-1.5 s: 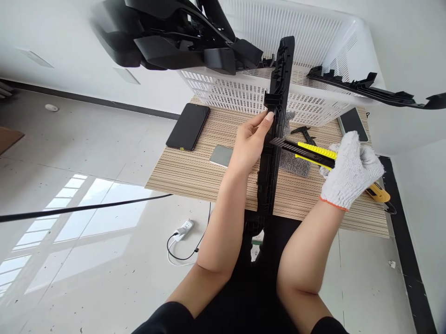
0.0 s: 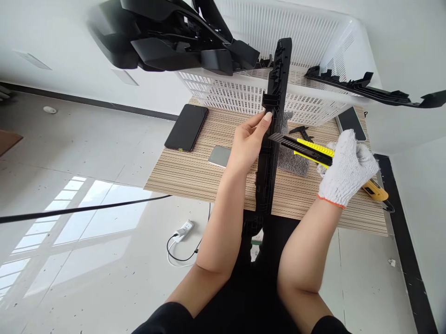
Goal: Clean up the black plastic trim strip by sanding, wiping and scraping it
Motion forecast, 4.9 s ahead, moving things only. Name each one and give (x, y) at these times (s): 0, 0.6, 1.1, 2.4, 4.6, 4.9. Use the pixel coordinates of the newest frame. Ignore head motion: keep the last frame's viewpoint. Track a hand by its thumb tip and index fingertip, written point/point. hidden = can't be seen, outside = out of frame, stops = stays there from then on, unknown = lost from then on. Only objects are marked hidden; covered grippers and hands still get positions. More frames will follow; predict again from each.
yellow and black utility knife: (314, 151) (315, 152) (315, 151) (317, 153) (311, 145) (321, 140)
right hand: (353, 130)/(335, 149) (354, 132)/(336, 151) (354, 132)/(337, 152) (347, 135)/(338, 154) (326, 121)/(330, 139) (358, 114)/(338, 135)

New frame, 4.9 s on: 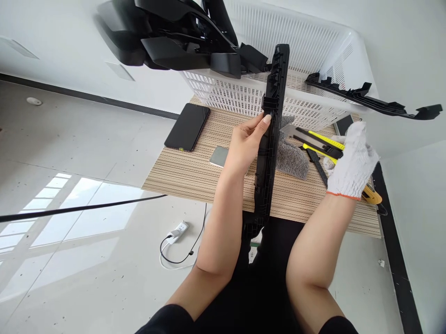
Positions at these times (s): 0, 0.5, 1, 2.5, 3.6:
yellow and black utility knife: (322, 145) (307, 168) (304, 159) (301, 155) (300, 152)
right hand: (357, 122)/(338, 140) (300, 174)/(295, 158) (297, 160)/(305, 157) (303, 151)/(310, 152) (303, 145)/(309, 149)

